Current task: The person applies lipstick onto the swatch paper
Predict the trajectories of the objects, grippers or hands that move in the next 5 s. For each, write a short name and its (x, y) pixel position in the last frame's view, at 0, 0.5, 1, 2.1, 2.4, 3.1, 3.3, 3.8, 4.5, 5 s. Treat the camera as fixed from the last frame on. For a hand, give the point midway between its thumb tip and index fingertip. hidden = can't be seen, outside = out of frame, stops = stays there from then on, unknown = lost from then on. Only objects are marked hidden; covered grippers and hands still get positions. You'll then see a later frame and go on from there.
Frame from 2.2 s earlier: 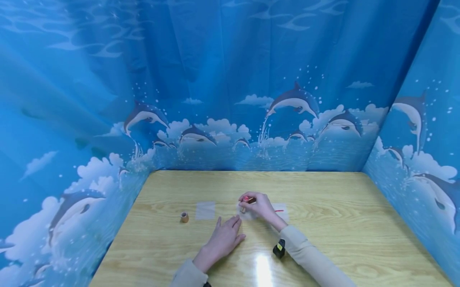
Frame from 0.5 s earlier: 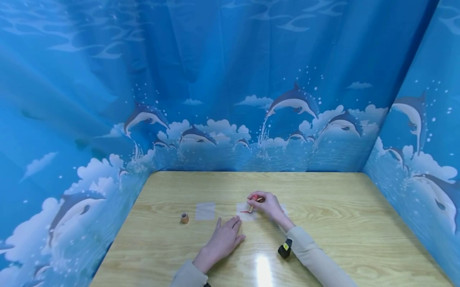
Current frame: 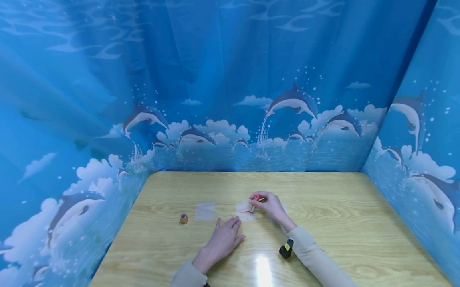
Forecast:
red lipstick in gold tube: (255, 203) (258, 202) (264, 200) (276, 198) (274, 198) (269, 197) (268, 196) (259, 196) (244, 195) (229, 196)
right hand: (249, 200) (253, 199) (260, 195) (274, 193) (272, 193) (266, 192) (264, 191) (256, 191) (240, 191) (225, 192)

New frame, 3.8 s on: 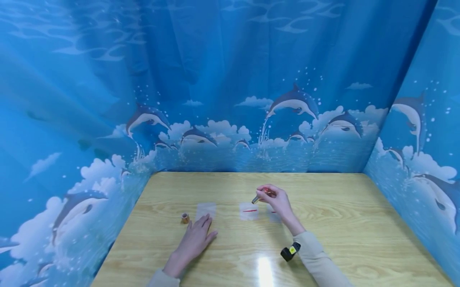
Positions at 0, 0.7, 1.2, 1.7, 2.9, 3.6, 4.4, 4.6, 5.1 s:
red lipstick in gold tube: (260, 196) (245, 195) (230, 196) (220, 199) (205, 201) (206, 202) (209, 202) stops
right hand: (257, 191) (241, 191) (226, 192) (214, 196) (199, 200) (200, 201) (204, 201) stops

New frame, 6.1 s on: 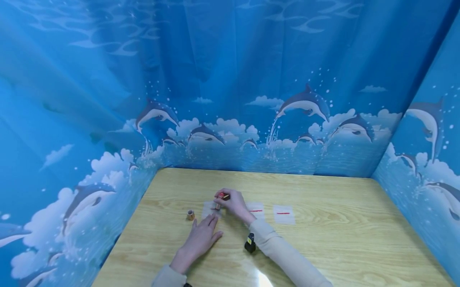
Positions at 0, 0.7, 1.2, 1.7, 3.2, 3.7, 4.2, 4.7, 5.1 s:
red lipstick in gold tube: (219, 200) (222, 200) (224, 198) (228, 196) (256, 194) (259, 196) stops
right hand: (214, 198) (216, 198) (218, 195) (223, 193) (254, 189) (258, 191) stops

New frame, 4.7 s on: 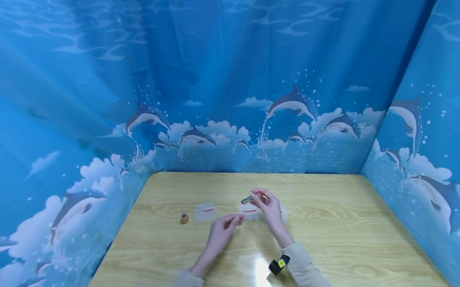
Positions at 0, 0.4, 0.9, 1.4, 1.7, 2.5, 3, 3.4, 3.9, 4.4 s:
red lipstick in gold tube: (252, 199) (252, 199) (251, 199) (250, 201) (249, 201) (256, 201) (256, 204) (255, 205) (255, 206) (254, 210)
left hand: (241, 217) (245, 211) (247, 209) (244, 205) (241, 202) (256, 201) stops
right hand: (251, 194) (252, 194) (251, 196) (250, 197) (251, 200) (255, 207) (254, 212) stops

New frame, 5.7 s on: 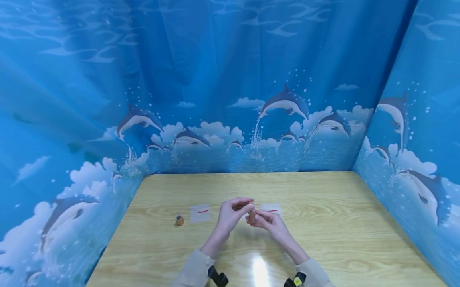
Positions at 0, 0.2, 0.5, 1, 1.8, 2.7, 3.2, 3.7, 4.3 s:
gold lipstick cap: (179, 221) (179, 221) (179, 221) (179, 221) (179, 221) (179, 221) (178, 219) (177, 217) (185, 209)
left hand: (252, 202) (254, 202) (255, 203) (254, 203) (227, 193) (178, 200) (180, 217) (180, 217) (190, 208)

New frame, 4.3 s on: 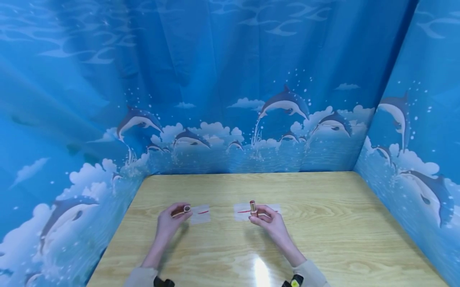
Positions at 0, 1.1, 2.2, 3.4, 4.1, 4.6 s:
gold lipstick cap: (185, 210) (206, 206) (231, 205) (235, 206) (242, 202) (245, 204)
left hand: (189, 208) (210, 206) (236, 205) (244, 208) (247, 202) (250, 202)

